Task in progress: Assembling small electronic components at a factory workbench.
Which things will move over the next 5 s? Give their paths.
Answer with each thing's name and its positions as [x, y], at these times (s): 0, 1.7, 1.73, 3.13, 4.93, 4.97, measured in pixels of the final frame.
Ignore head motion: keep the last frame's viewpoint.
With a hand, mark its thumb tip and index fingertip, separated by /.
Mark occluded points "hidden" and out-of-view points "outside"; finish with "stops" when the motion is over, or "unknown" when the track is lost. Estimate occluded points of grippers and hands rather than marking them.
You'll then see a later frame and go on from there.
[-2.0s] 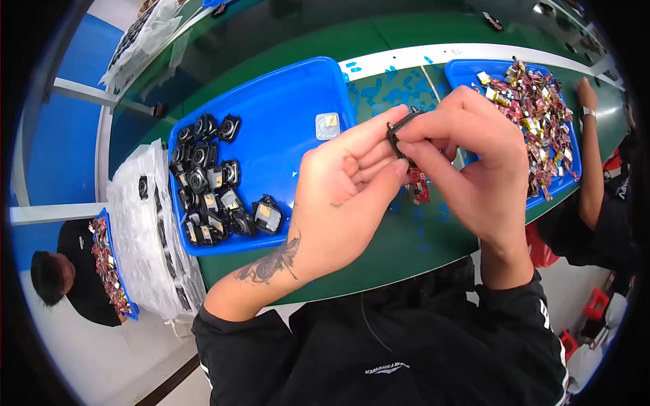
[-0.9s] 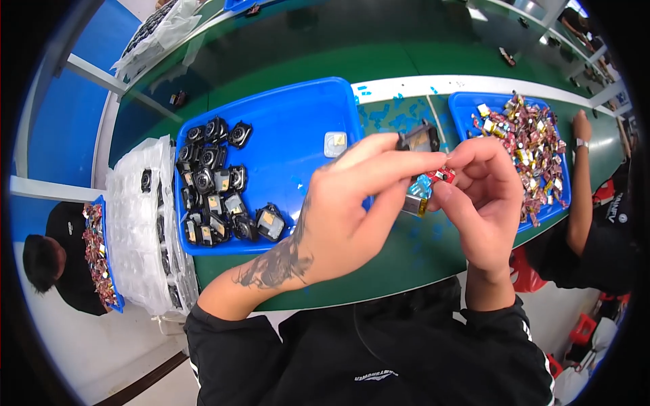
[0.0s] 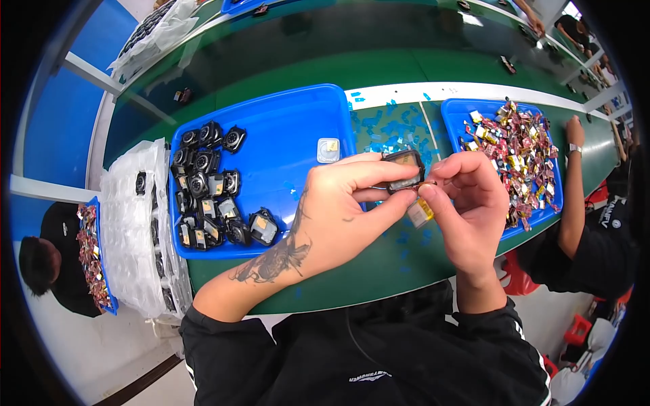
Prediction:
black plastic watch housing: [404, 170] [402, 46] stops
red circuit board with battery: [424, 201] [397, 38] stops
black plastic watch housing: [234, 139] hidden hidden [359, 134] [385, 147] [387, 151]
red circuit board with battery: hidden hidden hidden [445, 150] [415, 163] [417, 166]
left hand: [402, 199]/[413, 167] [247, 148]/[235, 141] [246, 147]/[236, 139] [398, 184]/[408, 157] [393, 167]/[400, 142] [392, 164]/[398, 134]
right hand: [420, 192]/[437, 171] [420, 46]/[426, 43] [428, 51]/[433, 48] [462, 146]/[457, 150] [426, 161]/[427, 149] [427, 161]/[427, 149]

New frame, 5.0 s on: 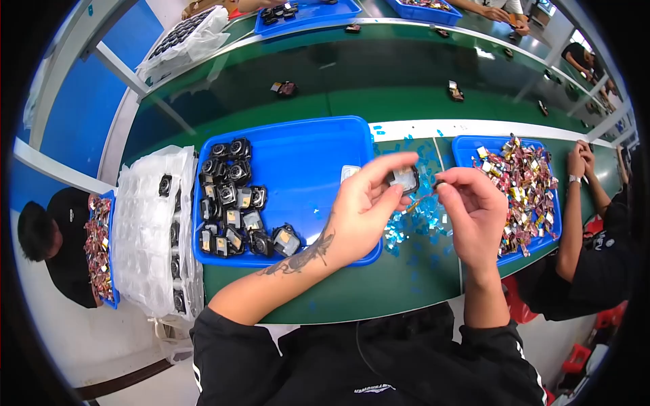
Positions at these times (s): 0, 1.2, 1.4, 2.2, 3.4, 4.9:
black plastic watch housing: [403, 180] [424, 186] [411, 171] [415, 188] [398, 184] [463, 104]
red circuit board with battery: [427, 194] [414, 218] [419, 197] [423, 199] [397, 189] [459, 99]
black plastic watch housing: [285, 241] [285, 241] [285, 241] [285, 241] [285, 241] [396, 167]
left hand: [406, 192]/[412, 166] [409, 205]/[416, 163] [402, 190]/[404, 146] [413, 214]/[416, 200] [405, 198]/[403, 164] [394, 158]/[396, 151]
right hand: [435, 190]/[436, 180] [424, 190]/[434, 183] [430, 205]/[438, 187] [425, 207]/[437, 192] [414, 198]/[422, 166] [477, 186]/[480, 176]

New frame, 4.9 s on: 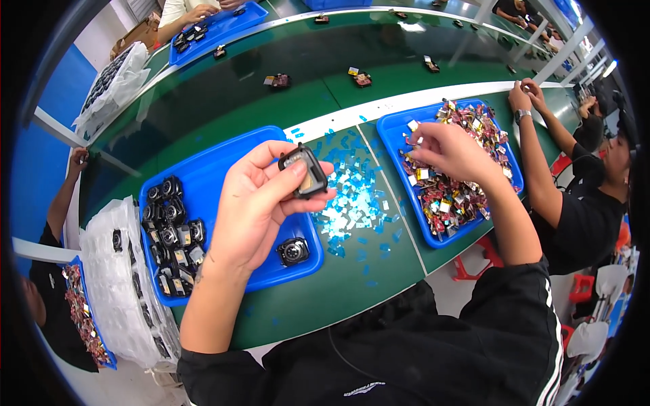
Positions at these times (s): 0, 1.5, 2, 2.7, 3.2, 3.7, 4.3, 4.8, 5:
black plastic watch housing: [304, 172] [315, 177] [330, 193] [317, 178] [313, 183] [337, 171] [341, 171] [350, 182] [332, 170]
red circuit board with battery: hidden [337, 209] [348, 211] [341, 195] [307, 202] [327, 206] [334, 215] [336, 221] [319, 214]
left hand: [300, 163]/[305, 153] [351, 209]/[348, 194] [356, 216]/[352, 206] [322, 183]/[317, 151] [321, 187]/[312, 163] [332, 186]/[338, 158] [337, 191]/[343, 164] [339, 201]/[346, 170] [328, 189]/[331, 156]
right hand: [417, 162]/[419, 150] [363, 190]/[364, 182] [368, 191]/[367, 205] [371, 185]/[366, 175] [333, 192]/[331, 181] [352, 180]/[351, 167] [351, 184]/[351, 174] [354, 188]/[371, 179] [353, 213]/[368, 178]

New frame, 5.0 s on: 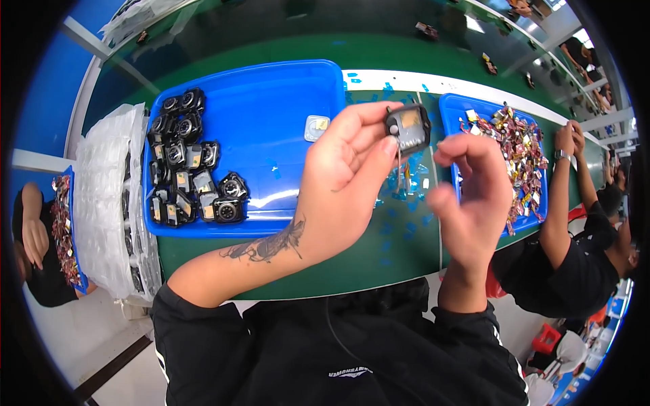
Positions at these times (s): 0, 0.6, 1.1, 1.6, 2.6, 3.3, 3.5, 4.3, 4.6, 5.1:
black plastic watch housing: [408, 128] [417, 153] [408, 149] [410, 150] [385, 48] [452, 50] stops
red circuit board with battery: [400, 173] [421, 184] [409, 174] [401, 166] [377, 43] [447, 43] stops
black plastic watch housing: [229, 211] [229, 211] [229, 211] [229, 211] hidden [363, 164] [366, 176] [365, 158] [364, 150] [392, 169]
red circuit board with battery: hidden hidden hidden hidden hidden hidden hidden hidden [476, 167] [418, 211]
left hand: [394, 147]/[404, 112] [390, 174]/[420, 162] [398, 183]/[414, 155] [392, 178]/[417, 139] [226, 218]/[217, 197] [375, 176]/[378, 117] [379, 194]/[387, 157] [375, 154]/[383, 138] [383, 166]/[399, 148] [407, 218]/[410, 205]
right hand: [410, 183]/[439, 151] [430, 187]/[435, 175] [424, 174]/[442, 158] [414, 167]/[436, 152] [388, 46]/[399, 31] [401, 178]/[400, 162] [407, 183]/[406, 158] [478, 179]/[479, 163] [490, 176]/[490, 163] [435, 201]/[438, 186]

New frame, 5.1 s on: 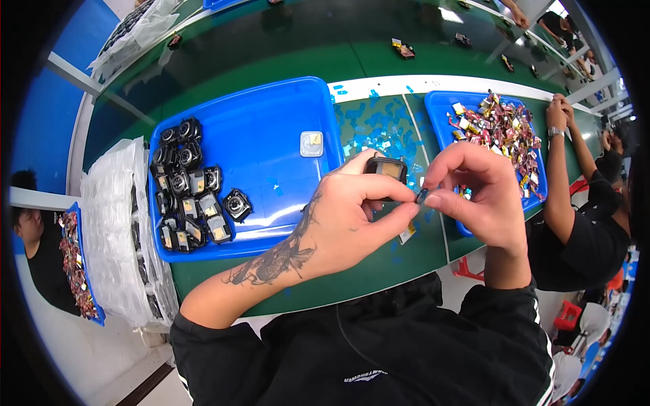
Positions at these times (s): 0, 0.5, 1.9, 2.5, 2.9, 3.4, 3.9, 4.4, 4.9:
black plastic watch housing: [387, 172] [380, 167] [373, 159] [387, 153] [389, 155] [393, 165] [381, 144] [386, 166] [390, 167]
red circuit board with battery: [415, 208] [410, 198] [415, 181] [396, 194] [398, 195] [396, 204] [396, 172] [401, 195] [404, 189]
left hand: [406, 216]/[407, 204] [399, 205]/[399, 195] [386, 175]/[399, 153] [381, 178]/[390, 134] [381, 183]/[392, 142] [376, 188]/[392, 147] [377, 170]/[379, 117] [382, 192]/[396, 175] [387, 197]/[401, 172]
right hand: [430, 196]/[431, 182] [412, 180]/[422, 176] [429, 180]/[435, 163] [394, 174]/[395, 161] [395, 173]/[396, 166] [396, 175]/[412, 172] [406, 189]/[410, 168] [420, 189]/[425, 181] [404, 191]/[416, 161]

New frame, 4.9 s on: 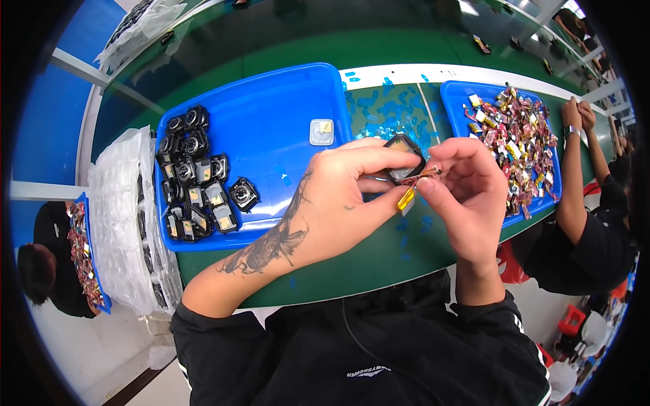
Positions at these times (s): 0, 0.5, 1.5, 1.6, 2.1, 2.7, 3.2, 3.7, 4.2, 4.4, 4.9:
black plastic watch housing: [403, 158] [403, 156] [402, 160] [397, 149] [386, 42] [434, 38] stops
red circuit board with battery: [417, 183] [413, 176] [398, 183] [392, 174] [380, 44] [428, 37] stops
black plastic watch housing: hidden hidden hidden hidden [327, 208] [370, 165] [405, 189] [375, 172] [362, 137] [379, 148] [378, 154]
red circuit board with battery: hidden hidden hidden hidden hidden hidden hidden hidden [445, 174] [410, 188] [413, 190]
left hand: [398, 190]/[414, 165] [402, 187]/[390, 160] [388, 173]/[384, 147] [378, 156]/[376, 121] [314, 148]/[309, 120] [352, 178]/[361, 167] [380, 217]/[400, 156] [388, 167]/[392, 166] [398, 188]/[410, 148] [404, 199]/[413, 178] [396, 193]/[404, 180]
right hand: [417, 185]/[431, 154] [412, 176]/[435, 143] [406, 172]/[415, 144] [408, 157]/[414, 128] [390, 44]/[400, 38] [459, 137]/[449, 130] [420, 179]/[417, 168] [477, 161]/[478, 152] [473, 163]/[471, 156] [431, 189]/[433, 178] [415, 158]/[415, 150]

